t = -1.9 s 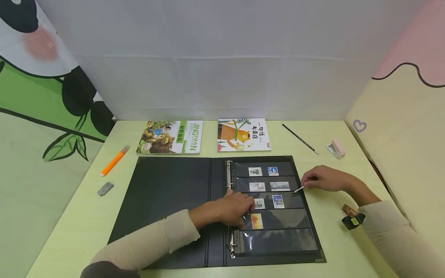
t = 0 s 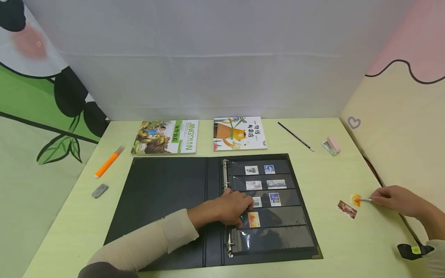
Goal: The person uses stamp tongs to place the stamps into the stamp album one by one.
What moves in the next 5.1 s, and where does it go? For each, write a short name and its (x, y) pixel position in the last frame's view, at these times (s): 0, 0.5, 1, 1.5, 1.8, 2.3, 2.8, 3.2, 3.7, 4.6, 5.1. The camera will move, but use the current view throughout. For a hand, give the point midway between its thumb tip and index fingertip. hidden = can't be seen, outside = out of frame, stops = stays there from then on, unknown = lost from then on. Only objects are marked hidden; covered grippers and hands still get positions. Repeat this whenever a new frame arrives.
metal stamp tongs: (366, 200) (347, 187) (308, 183) (286, 193) (282, 200) (275, 209) (280, 204) (301, 193) (335, 195) (355, 205) (330, 193)
yellow-orange stamp: (356, 200) (336, 189) (300, 188) (281, 203) (278, 213) (275, 220) stops
reddish-brown stamp: (347, 209) (347, 209) (347, 209) (347, 209) (347, 209) (347, 209) (347, 209) (347, 209) (347, 209) (345, 210) (321, 200)
left hand: (240, 218) (240, 218) (240, 218) (240, 218) (240, 218) (240, 218) (240, 218) (243, 217) (245, 239) stops
right hand: (364, 199) (344, 186) (305, 181) (280, 190) (275, 198) (268, 205) (275, 199) (298, 189) (332, 193) (351, 202) (327, 191)

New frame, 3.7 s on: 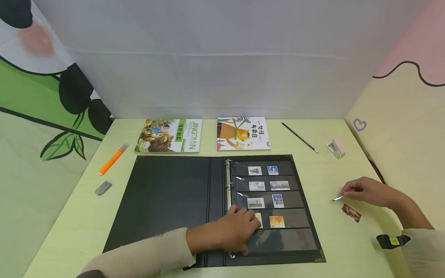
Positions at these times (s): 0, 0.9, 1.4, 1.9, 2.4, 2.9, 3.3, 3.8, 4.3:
metal stamp tongs: (339, 198) (359, 208) (334, 195) (298, 196) (276, 212) (278, 229) (278, 229) (291, 207) (314, 183)
reddish-brown stamp: (352, 212) (349, 214) (324, 202) (293, 206) (272, 223) (274, 242) stops
right hand: (336, 196) (355, 205) (331, 193) (293, 192) (271, 208) (271, 223) (271, 225) (290, 202) (312, 183)

